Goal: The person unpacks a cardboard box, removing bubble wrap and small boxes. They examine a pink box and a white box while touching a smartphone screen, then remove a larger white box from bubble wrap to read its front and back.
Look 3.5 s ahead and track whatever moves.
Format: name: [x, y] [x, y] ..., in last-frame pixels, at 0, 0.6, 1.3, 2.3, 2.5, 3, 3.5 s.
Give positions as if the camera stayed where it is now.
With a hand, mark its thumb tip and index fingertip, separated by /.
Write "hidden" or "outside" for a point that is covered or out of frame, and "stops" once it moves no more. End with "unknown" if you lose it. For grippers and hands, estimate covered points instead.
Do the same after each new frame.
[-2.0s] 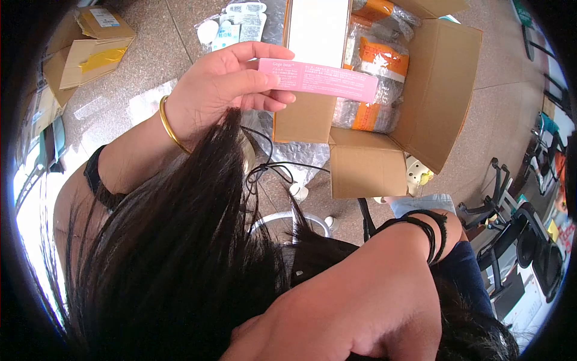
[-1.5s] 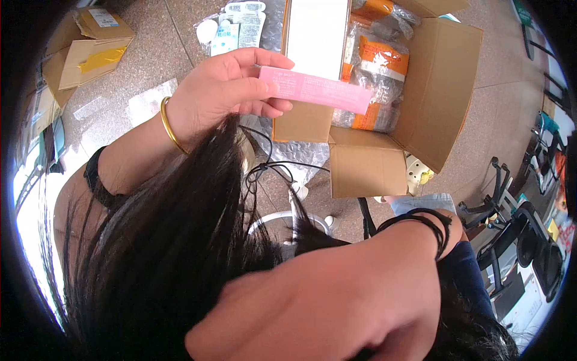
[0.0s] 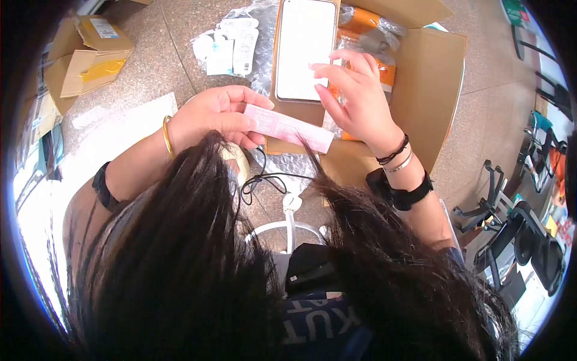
slim pink box: [288, 129] [288, 128] [293, 135] [304, 75] [309, 77] [314, 77] hidden
left hand: [254, 122]/[267, 109] [255, 120]/[267, 108] [260, 125]/[274, 113] [267, 73]/[280, 63] [273, 73]/[285, 64] [278, 74]/[291, 63] unknown
right hand: [321, 91]/[319, 83] [323, 92]/[323, 88] outside outside outside unknown

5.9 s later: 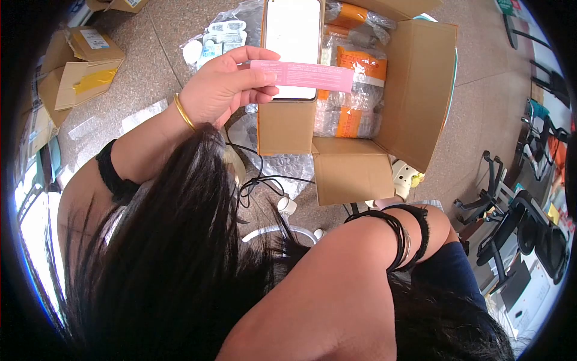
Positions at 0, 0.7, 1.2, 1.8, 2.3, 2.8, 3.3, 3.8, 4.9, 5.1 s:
slim pink box: hidden [307, 76] [309, 73] [311, 73] [317, 106] [297, 107] [296, 109] [293, 88] [304, 86] [303, 85]

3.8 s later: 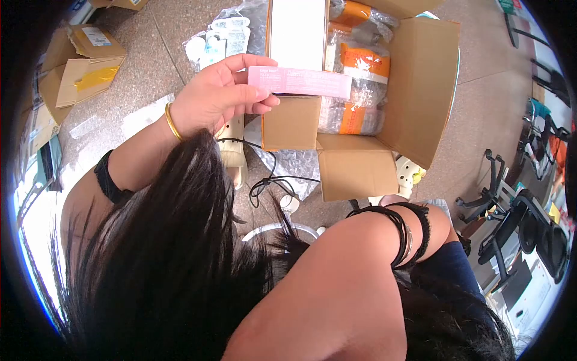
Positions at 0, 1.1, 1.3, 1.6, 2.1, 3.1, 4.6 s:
slim pink box: [299, 82] [311, 80] [310, 79] [309, 79] [306, 78] [302, 85] [301, 84]
left hand: [261, 91]/[275, 68] [257, 79]/[281, 61] [251, 79]/[281, 61] [252, 78]/[280, 60] [247, 78]/[277, 62] [256, 75]/[275, 68] [256, 84]/[274, 68]
right hand: outside outside [246, 347]/[228, 357] [309, 357]/outside outside [356, 350]/[351, 348] outside

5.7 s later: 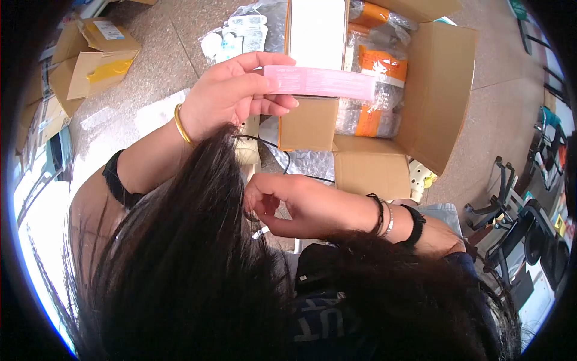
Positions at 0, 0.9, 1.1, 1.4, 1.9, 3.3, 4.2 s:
slim pink box: [319, 82] [319, 84] [318, 85] [318, 84] [318, 84] [309, 127] [474, 97]
left hand: [271, 81]/[292, 65] [273, 84]/[291, 66] [274, 85]/[291, 67] [277, 83]/[291, 66] [275, 82]/[290, 67] [272, 89]/[285, 100] [277, 105]/[293, 89]
right hand: [266, 222]/[257, 209] [265, 204]/[254, 197] [279, 190]/[269, 186] [284, 179]/[274, 178] [278, 174]/[275, 177] [296, 66]/[298, 33] [467, 101]/[463, 104]

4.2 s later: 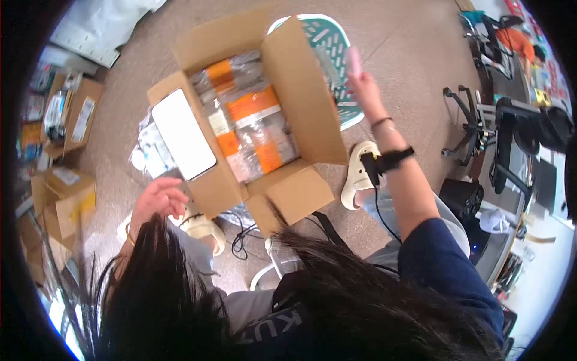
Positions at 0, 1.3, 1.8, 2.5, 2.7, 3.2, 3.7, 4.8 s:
slim pink box: [354, 65] hidden hidden hidden hidden hidden hidden [331, 80]
small pink flower-shaped cutter: hidden hidden hidden hidden [136, 229] [113, 226] [88, 221] hidden
empty bubble wrap pouch with orange tape: [117, 236] [117, 236] [117, 236] [117, 257] [122, 253] [133, 241] [124, 234] [124, 234]
left hand: [166, 203]/[178, 182] [149, 186]/[141, 174] [149, 218]/[140, 202] [128, 238]/[119, 241] [118, 249]/[119, 257] [134, 229]/[134, 229] [94, 217]/[87, 212] [238, 210]/[233, 202]
right hand: [348, 74]/[350, 79] [215, 125]/[221, 102] [220, 113]/[224, 108] [249, 157]/[237, 127] [250, 152]/[237, 122] [247, 147]/[236, 111] [239, 125]/[240, 99] [213, 113]/[220, 112]

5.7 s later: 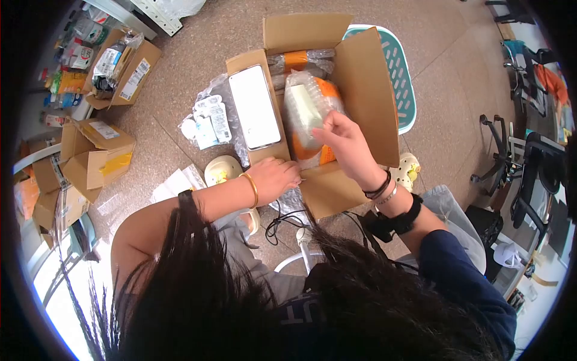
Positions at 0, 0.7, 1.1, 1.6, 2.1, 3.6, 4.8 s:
bubble-wrapped green and pink package with orange tape: [311, 116] [343, 141] [316, 88] [309, 108] [296, 108] [270, 171] [328, 153]
small pink flower-shaped cutter: hidden [290, 164] [265, 163] [230, 161] [217, 159] [209, 132] [266, 133]
left hand: [296, 187]/[294, 175] [287, 156]/[294, 169] [224, 120]/[255, 113] [237, 158]/[231, 167] [219, 156]/[218, 167] [177, 124]/[208, 116] [267, 135]/[278, 131]
right hand: [312, 136]/[327, 139] [416, 88]/[387, 78] [395, 85]/[326, 49] [351, 72]/[330, 63] [339, 69]/[309, 69] [299, 112]/[277, 121] [377, 129]/[363, 132]

